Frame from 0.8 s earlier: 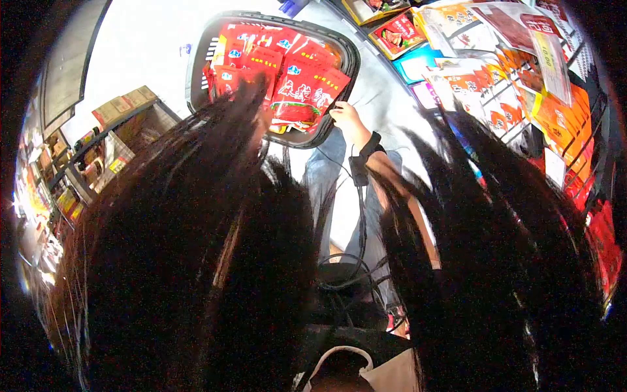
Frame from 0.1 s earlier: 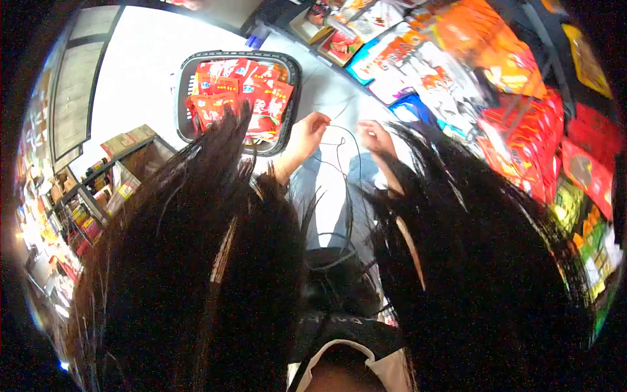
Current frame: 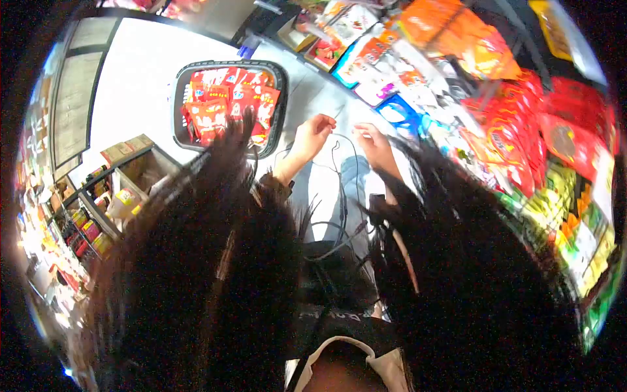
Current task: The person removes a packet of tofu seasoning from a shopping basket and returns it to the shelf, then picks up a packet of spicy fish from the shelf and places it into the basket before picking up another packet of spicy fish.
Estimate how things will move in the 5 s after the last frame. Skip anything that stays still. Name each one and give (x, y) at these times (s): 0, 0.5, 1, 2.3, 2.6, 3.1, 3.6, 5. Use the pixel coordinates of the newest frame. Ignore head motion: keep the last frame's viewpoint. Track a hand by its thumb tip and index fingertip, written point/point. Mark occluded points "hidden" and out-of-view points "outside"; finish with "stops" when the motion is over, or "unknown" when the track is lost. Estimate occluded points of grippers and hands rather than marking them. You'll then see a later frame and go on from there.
red spicy fish seasoning packet: hidden (597, 159) (597, 159) (597, 159) (590, 157) (589, 154) (593, 161) (586, 187)
left hand: (329, 128)/(332, 124) (458, 194)/(460, 190) (483, 209)/(484, 202) (582, 151)/(583, 130) (579, 147)/(581, 119) (577, 147)/(580, 137) (583, 166)/(581, 150) (571, 205)/(570, 190)
right hand: (356, 135)/(356, 128) (486, 205)/(484, 193) (536, 232)/(536, 222) (579, 176)/(583, 171) (584, 184)/(584, 175) (577, 173)/(579, 165) (576, 172)/(580, 164) (568, 196)/(569, 186)

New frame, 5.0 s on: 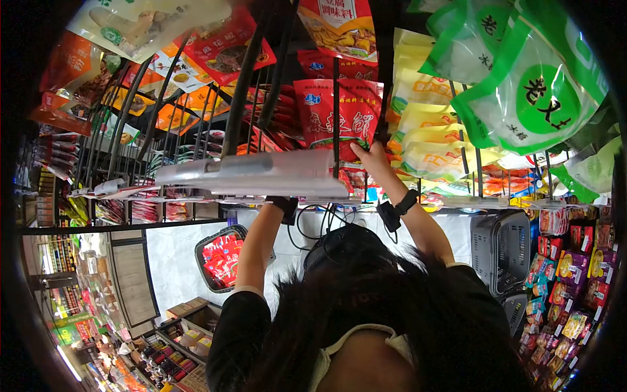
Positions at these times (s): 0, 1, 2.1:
red spicy fish seasoning packet: (339, 121) (341, 169) (341, 187)
left hand: (336, 155)/(335, 146) (326, 193)/(332, 187) (327, 217)/(334, 213)
right hand: (352, 145)/(354, 136) (357, 177)/(357, 166) (358, 204)/(353, 194)

